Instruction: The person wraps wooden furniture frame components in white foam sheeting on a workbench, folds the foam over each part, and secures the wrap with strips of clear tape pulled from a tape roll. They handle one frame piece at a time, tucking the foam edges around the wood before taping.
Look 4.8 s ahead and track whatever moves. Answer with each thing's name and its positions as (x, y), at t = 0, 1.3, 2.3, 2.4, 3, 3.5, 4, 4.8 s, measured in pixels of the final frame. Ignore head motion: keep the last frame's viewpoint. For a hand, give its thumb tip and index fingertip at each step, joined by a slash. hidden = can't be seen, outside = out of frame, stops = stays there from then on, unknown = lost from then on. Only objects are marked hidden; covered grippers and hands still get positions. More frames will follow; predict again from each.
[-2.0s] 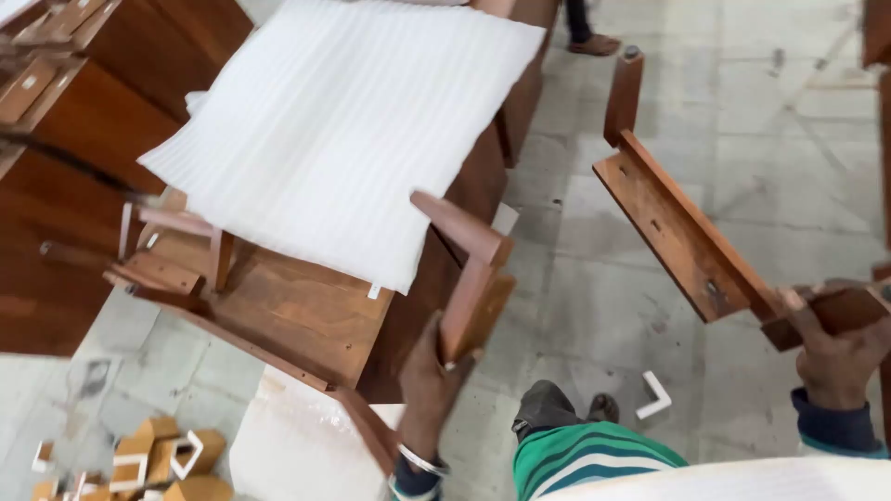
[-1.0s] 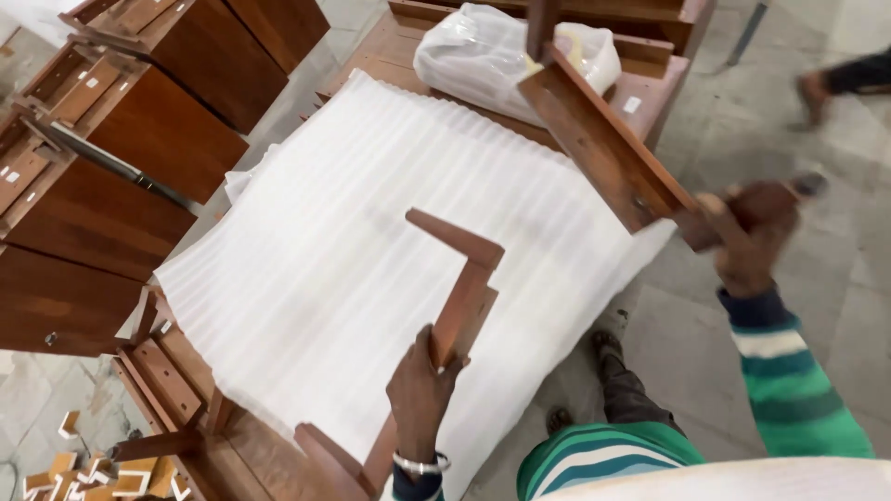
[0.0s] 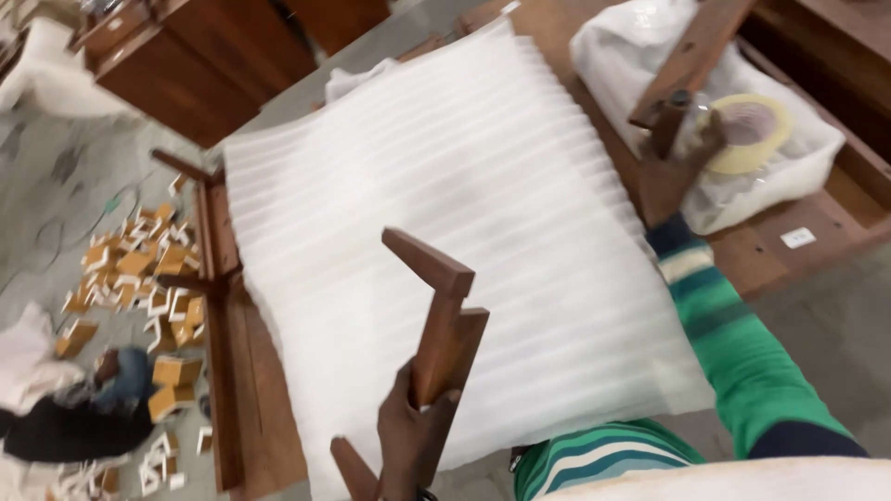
U-shaped wooden leg frame: (429, 383) (442, 306) (438, 313) (437, 312) (431, 318) (411, 328) (411, 328) hidden
U-shaped wooden leg frame: (696, 58) hidden hidden hidden (574, 166) stops
white ribbed foam sheet: (452, 250) (452, 250) (452, 250) (452, 250) (452, 250) (452, 250) (422, 267) (474, 234)
left hand: (457, 391)/(421, 357) (471, 472)/(462, 398) (472, 465)/(475, 408) (472, 467)/(475, 410) (461, 468)/(473, 428) (436, 446)/(448, 416) (353, 407)/(345, 378) (387, 271)/(382, 275)
right hand: (635, 139)/(690, 116) (493, 305)/(491, 284) (486, 310)/(483, 290) (486, 310)/(485, 290) (478, 316)/(473, 296) (469, 330)/(442, 291) (508, 342)/(501, 326) (464, 295)/(461, 267)

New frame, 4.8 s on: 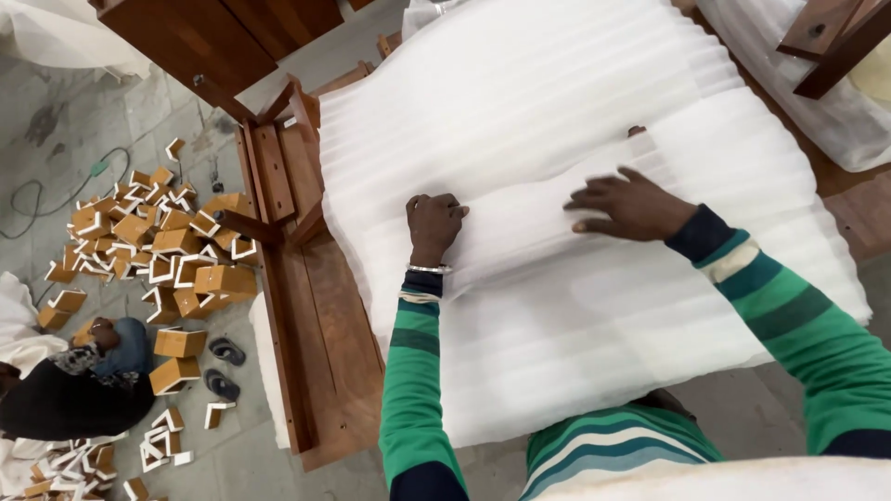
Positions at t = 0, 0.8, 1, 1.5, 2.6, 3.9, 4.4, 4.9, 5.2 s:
U-shaped wooden leg frame: (835, 38) (835, 38) (835, 38) (835, 38) (835, 38) (740, 8) (523, 121) (494, 171) (498, 176)
white ribbed foam sheet: (557, 174) (558, 221) (555, 219) (559, 224) (525, 170) (526, 151) (520, 171) (514, 151) (514, 151)
left hand: (466, 209)/(458, 214) (535, 406)/(551, 385) (538, 421)/(557, 403) (546, 428)/(563, 407) (436, 203)/(418, 181) (491, 252)/(466, 237) (494, 258)/(466, 242) stops
right hand: (577, 227)/(569, 200) (581, 257)/(554, 223) (588, 261)/(567, 238) (587, 245)/(567, 228) (560, 166)/(560, 148) (740, 89)/(753, 91) (662, 152)/(623, 167) (631, 160)/(600, 178) (628, 148)/(571, 169)

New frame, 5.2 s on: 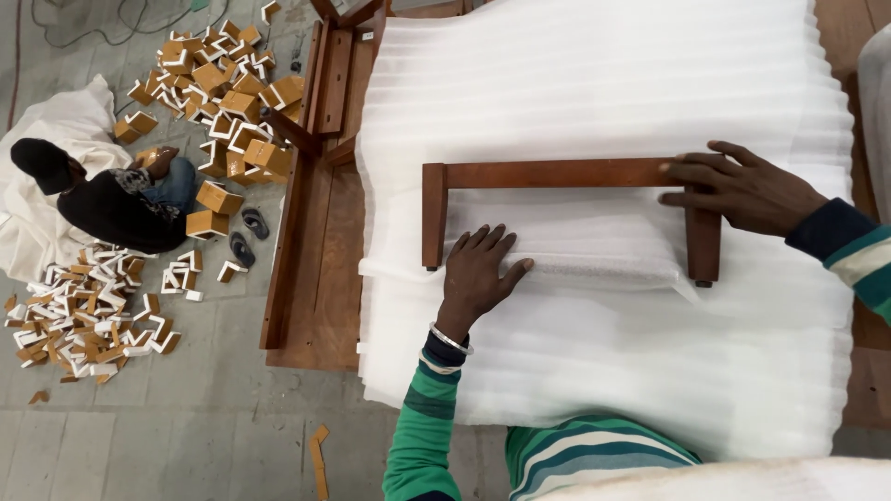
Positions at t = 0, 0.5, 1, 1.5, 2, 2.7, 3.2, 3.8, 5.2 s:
U-shaped wooden leg frame: (571, 174) (568, 175) (565, 178) (572, 187) (575, 186) (576, 188) (583, 189) (566, 185) hidden
white ribbed foam sheet: (599, 153) (599, 153) (599, 153) (605, 163) (606, 166) (608, 170) (611, 174) (591, 178) (579, 244)
left hand: (531, 262)/(511, 238) (528, 262)/(509, 238) (534, 289)/(523, 230) (529, 295)/(535, 281) (560, 319)/(543, 271) (563, 317)/(547, 270) (560, 315)/(544, 269) (551, 304)/(539, 261) (498, 309)/(511, 295)
right hand: (725, 193)/(652, 193) (598, 204)/(586, 160) (591, 201)/(579, 162) (605, 206)/(587, 174) (605, 207)/(585, 173) (613, 208)/(595, 174) (622, 212)/(606, 173) (632, 209)/(622, 166) (819, 292)/(785, 289)

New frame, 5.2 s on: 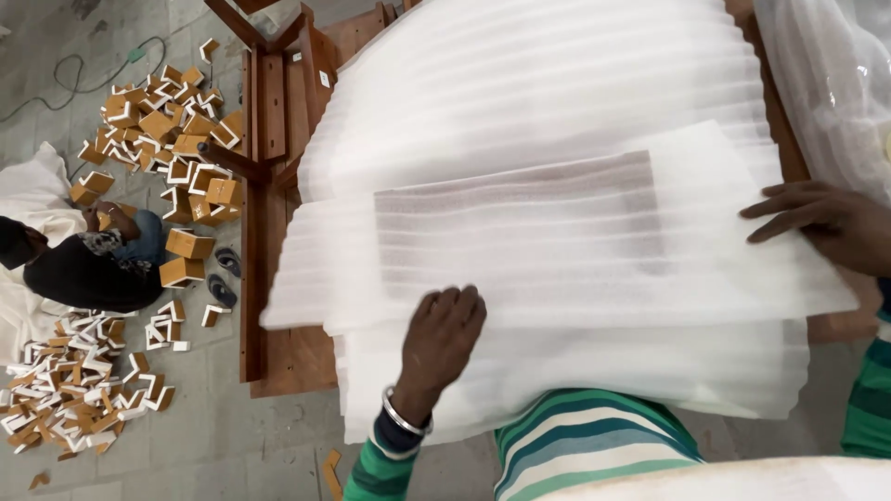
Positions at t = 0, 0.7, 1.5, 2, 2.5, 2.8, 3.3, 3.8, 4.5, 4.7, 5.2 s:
white ribbed foam sheet: (536, 237) (527, 239) (523, 234) (522, 243) (518, 229) (525, 216) stops
roll of clear tape: outside outside outside outside outside outside outside (587, 221) (528, 247) (525, 251) (538, 252)
left hand: (467, 316)/(477, 299) (508, 335)/(489, 309) (443, 282)/(451, 280) (484, 305)/(482, 280) (518, 295)/(535, 266) (516, 291)/(533, 263) (517, 301)/(531, 271) (543, 299)/(559, 269) (541, 228)/(540, 215) (536, 218)/(539, 212) (540, 195)/(529, 195)
right hand: (783, 240)/(750, 243) (566, 288)/(550, 244) (621, 264)/(604, 264) (627, 273)/(611, 267) (733, 250)/(729, 242) (788, 235)/(779, 229) outside (617, 255)/(612, 234) (569, 277)/(570, 250) (563, 276)/(567, 247) (561, 270)/(573, 259)

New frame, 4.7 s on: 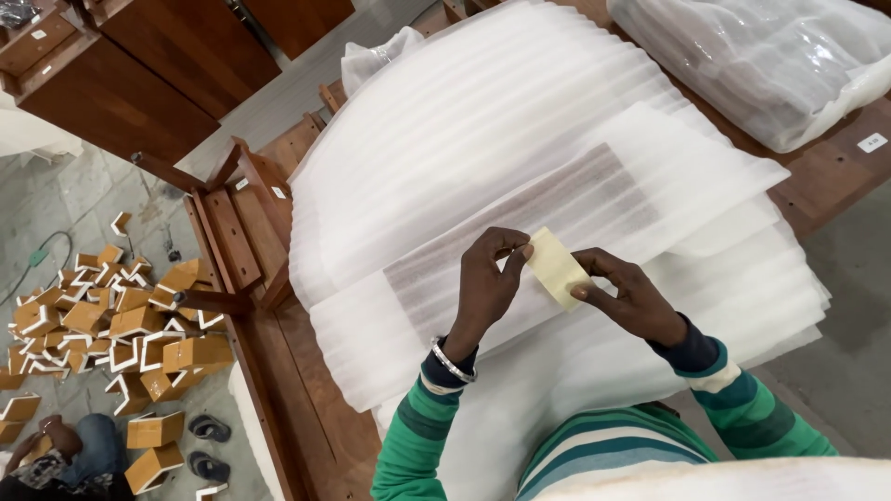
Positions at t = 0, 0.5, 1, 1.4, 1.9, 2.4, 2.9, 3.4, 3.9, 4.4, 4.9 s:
white ribbed foam sheet: (518, 250) (518, 250) (518, 250) (518, 250) (518, 250) (518, 250) (518, 250) (518, 250) (518, 250) (544, 234) (543, 247)
roll of clear tape: (557, 269) (563, 268) (565, 268) (591, 300) (585, 296) (589, 302) (611, 345) (620, 341) (629, 335) (640, 341) (645, 341)
left hand: (529, 248)/(528, 242) (520, 229)/(510, 233) (538, 232)/(532, 237) (493, 171)/(488, 176) (495, 191)/(488, 199) (520, 202)/(515, 197) (515, 201)/(503, 181) (551, 340)/(563, 303) (581, 302)/(592, 289) (615, 288)/(611, 277) (619, 297)/(600, 294)
right hand: (572, 291)/(562, 265) (567, 287)/(570, 275) (568, 290)/(570, 278) (582, 321)/(582, 261) (571, 318)/(572, 274) (579, 315)/(579, 279) (590, 326)/(581, 318) (604, 321)/(590, 300) (613, 298)/(609, 282) (603, 297)/(591, 288) (606, 293)/(592, 292)

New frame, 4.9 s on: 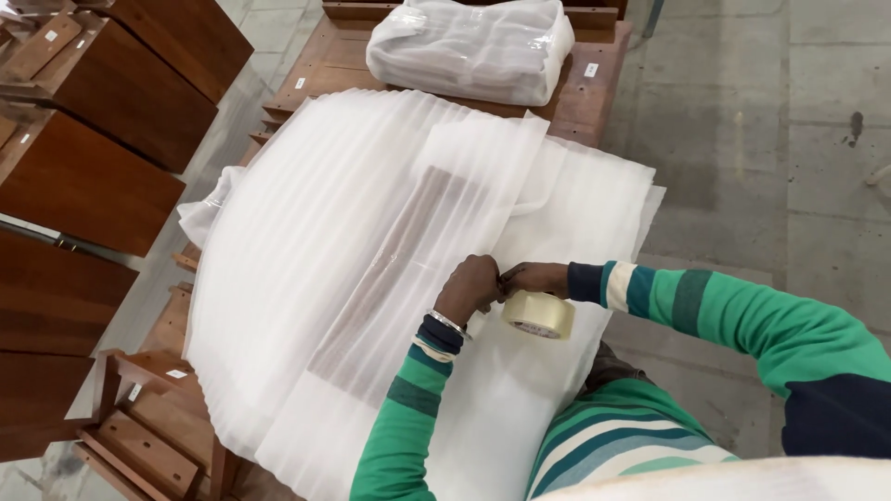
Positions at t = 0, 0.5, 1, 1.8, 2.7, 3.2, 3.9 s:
white ribbed foam sheet: (411, 285) (411, 283) (410, 284) (404, 278) (379, 294) (398, 308) (369, 342)
roll of clear tape: (537, 315) (536, 313) (539, 312) (561, 202) hidden hidden hidden
left hand: (506, 291)/(492, 297) (497, 294)/(489, 297) (501, 293)/(494, 286) (496, 305)/(478, 289) (441, 386)/(429, 382) (388, 433)/(409, 432) (384, 434)/(369, 423)
right hand: (503, 294)/(496, 299) (504, 293)/(497, 304) (506, 288)/(502, 294) (560, 206)/(547, 183) (459, 226)/(434, 206) (406, 413)/(373, 412) (410, 421)/(390, 417)

